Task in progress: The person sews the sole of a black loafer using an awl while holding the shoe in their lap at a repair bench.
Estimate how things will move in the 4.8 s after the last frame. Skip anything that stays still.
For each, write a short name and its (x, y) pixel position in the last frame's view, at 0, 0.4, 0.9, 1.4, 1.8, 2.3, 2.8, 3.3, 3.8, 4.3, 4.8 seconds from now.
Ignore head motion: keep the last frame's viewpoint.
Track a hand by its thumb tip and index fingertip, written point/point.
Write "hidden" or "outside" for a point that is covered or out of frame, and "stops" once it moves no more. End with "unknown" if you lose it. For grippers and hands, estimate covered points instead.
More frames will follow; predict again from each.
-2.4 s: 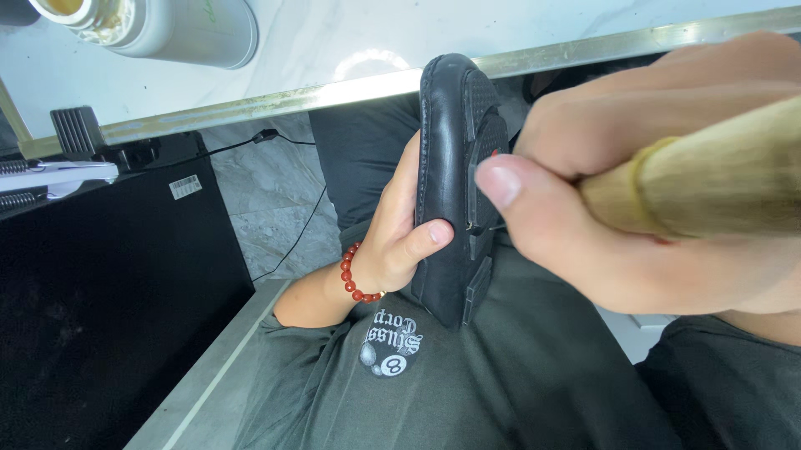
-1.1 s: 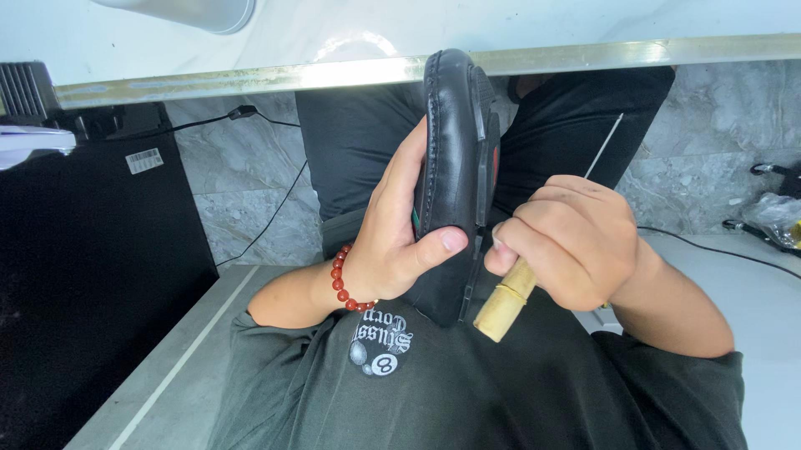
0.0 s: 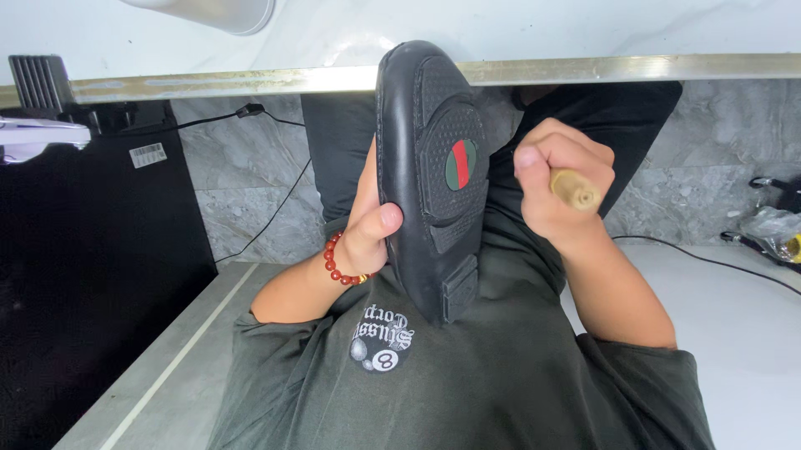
wooden-handled awl: (569, 185) (552, 165) (582, 177) (659, 273) (640, 254) (636, 256) (631, 293) (612, 277) (615, 274) (653, 283) (618, 186)
left hand: (391, 212)/(412, 113) (364, 219)/(415, 142) (359, 221)/(424, 156) (361, 226)/(436, 164) (367, 229)/(454, 157) (370, 233)/(453, 152) (372, 245)/(427, 149) (374, 245)/(437, 158) (381, 252)/(439, 154) (381, 252)/(421, 156) (382, 252)/(453, 151)
right hand: (517, 149)/(519, 163) (498, 126)/(507, 121) (595, 174)/(569, 133) (687, 297)/(663, 237) (648, 267)/(627, 223) (645, 271)/(625, 223) (636, 293)/(636, 258) (632, 291)/(605, 240) (638, 282)/(609, 239) (672, 282)/(652, 236) (515, 184)/(588, 146)

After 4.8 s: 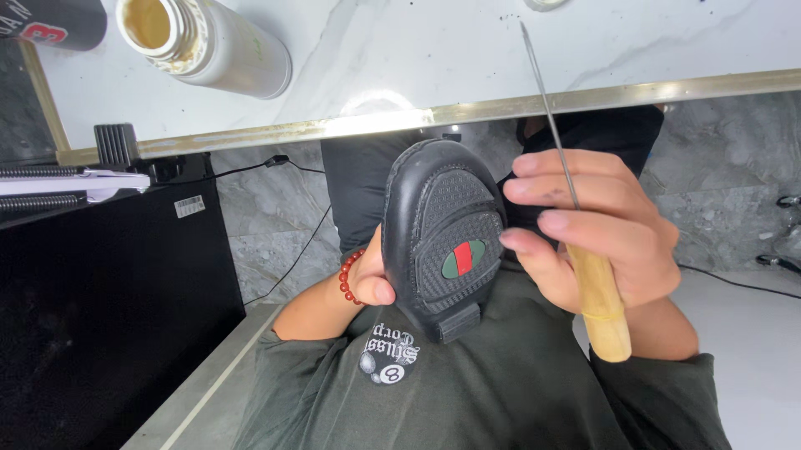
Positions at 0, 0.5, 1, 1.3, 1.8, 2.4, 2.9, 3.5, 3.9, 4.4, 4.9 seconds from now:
black loafer: (443, 240) (443, 241) (441, 236) (447, 254) (449, 274) (460, 277) (451, 258) (432, 232) (443, 244) (436, 245) (435, 243)
wooden-handled awl: (584, 244) (523, 170) (564, 155) (519, 179) (619, 157) outside (682, 317) (605, 364) (547, 391) (544, 378) (551, 370)
left hand: (386, 294)/(451, 198) (399, 296)/(454, 182) (392, 294)/(453, 179) (404, 308)/(456, 183) (412, 318)/(458, 198) (421, 318)/(455, 197) (397, 294)/(449, 202) (360, 233)/(423, 206) (372, 275)/(431, 218) (365, 275)/(428, 226) (365, 275)/(425, 227)
right hand: (497, 238)/(554, 210) (440, 158)/(474, 145) (489, 138)/(522, 131) (453, 177)/(485, 154) (540, 149)/(570, 142) outside (650, 268)/(692, 284) (573, 326)/(594, 315) (501, 378)/(508, 350) (495, 359)/(500, 338) (505, 350)/(508, 333)

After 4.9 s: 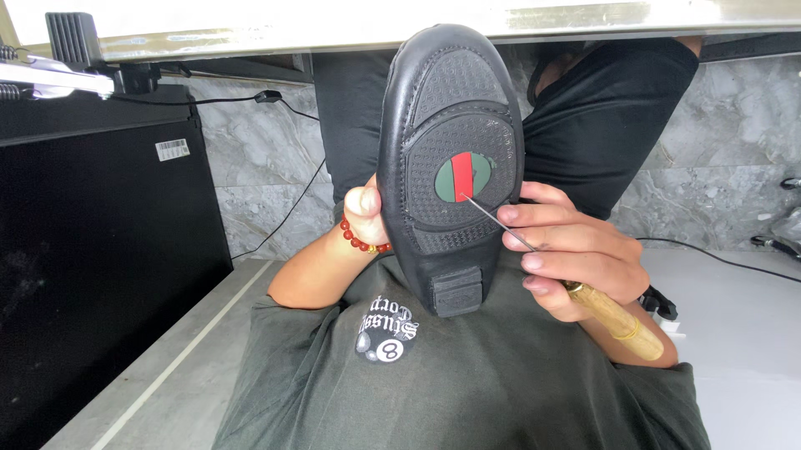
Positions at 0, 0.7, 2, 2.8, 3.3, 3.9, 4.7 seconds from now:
black loafer: (451, 170) (449, 167) (460, 172) (420, 151) (439, 154) (439, 167) (449, 174)
wooden-handled awl: (581, 292) (586, 274) (560, 225) (610, 186) (522, 274) (595, 243) (585, 304)
left hand: (371, 200)/(439, 155) (371, 184)/(438, 148) (411, 178)/(467, 116) (371, 170)/(413, 92) (394, 183)/(442, 107) (391, 176)/(440, 92) (372, 187)/(435, 129)
right hand: (528, 273)/(533, 254) (527, 260)/(537, 232) (493, 193)/(549, 192) (574, 134)/(610, 147) (470, 240)/(529, 225) (517, 220)/(548, 172) (526, 255)/(534, 264)

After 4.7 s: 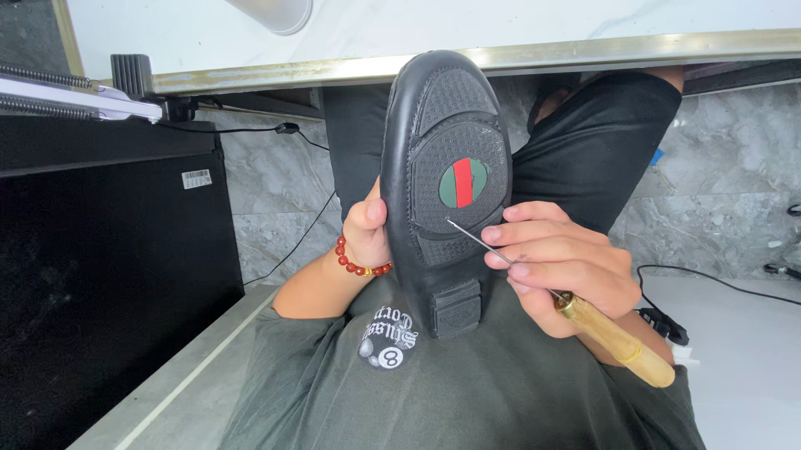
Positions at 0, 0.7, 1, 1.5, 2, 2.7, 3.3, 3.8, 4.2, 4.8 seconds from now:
black loafer: (446, 193) (442, 191) (436, 188) (430, 186) (417, 181) (422, 180) (441, 198) (444, 193) (448, 193) (450, 192)
wooden-handled awl: (571, 306) (573, 312) (578, 312) (584, 309) (529, 332) (535, 319) (624, 296) (627, 294) (627, 288) (634, 272)
left hand: (375, 203)/(433, 153) (379, 218)/(436, 154) (383, 230)/(433, 151) (385, 239)/(420, 149) (387, 249)/(417, 170) (377, 224)/(433, 188) (370, 243)/(434, 196) (375, 246)/(445, 190) (381, 247)/(442, 184) (385, 242)/(444, 177)
right hand: (515, 263)/(522, 269) (517, 263)/(523, 270) (521, 272)/(527, 274) (521, 268)/(527, 268) (498, 272)/(500, 275) (503, 257)/(507, 258) (575, 272)/(568, 235) (545, 258)/(547, 242) (547, 257)/(545, 240) (553, 246)/(544, 232)

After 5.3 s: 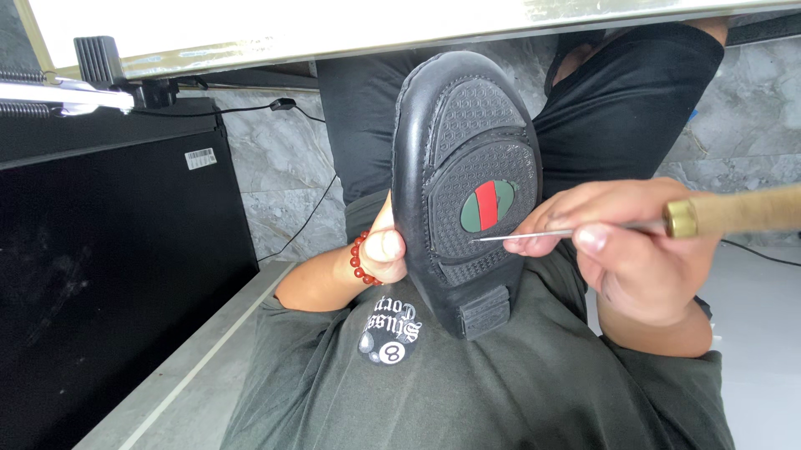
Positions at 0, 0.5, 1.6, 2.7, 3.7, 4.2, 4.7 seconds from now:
black loafer: (466, 194) (466, 193) (468, 192) (462, 197) (479, 204) (471, 213) (474, 209)
wooden-handled awl: (682, 219) (682, 198) (673, 186) (676, 268) (699, 224) (702, 254) (697, 249)
left hand: (395, 241)/(454, 158) (395, 232)/(459, 161) (402, 228)/(464, 153) (393, 236)/(462, 173) (414, 221)/(462, 122) (429, 248)/(453, 100) (442, 238)/(453, 100)
right hand: (593, 236)/(572, 227) (595, 218)/(569, 225) (597, 207)/(570, 221) (587, 263)/(562, 247) (567, 226)/(561, 232) (540, 225)/(533, 223) (537, 221)/(524, 220)

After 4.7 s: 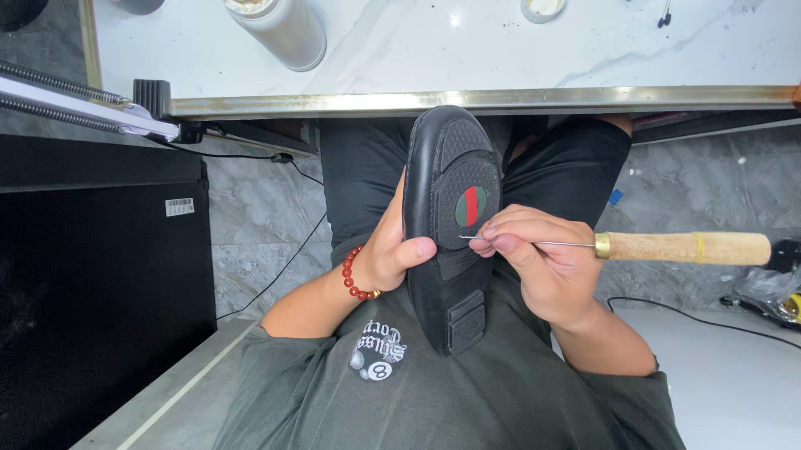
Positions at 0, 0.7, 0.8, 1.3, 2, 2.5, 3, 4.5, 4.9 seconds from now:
black loafer: (452, 229) (449, 226) (448, 226) (460, 225) (500, 213) (503, 211) (500, 218) (466, 214) (414, 187)
wooden-handled awl: (613, 246) (605, 257) (602, 258) (612, 257) (684, 249) (688, 257) (693, 271) (665, 253) (674, 236)
left hand: (428, 248)/(434, 148) (425, 238)/(438, 165) (424, 237)/(437, 165) (435, 229)/(452, 162) (479, 219)/(489, 121) (480, 221)/(493, 148) (469, 234)/(481, 151) (434, 248)/(441, 166) (382, 214)/(404, 158)
right hand: (501, 234)/(492, 233) (501, 233)/(495, 233) (501, 235)/(494, 234) (513, 235)/(503, 235) (570, 216)/(555, 218) (569, 218)/(555, 218) (575, 236)/(562, 237) (554, 239)/(542, 240) (592, 203)/(569, 197)

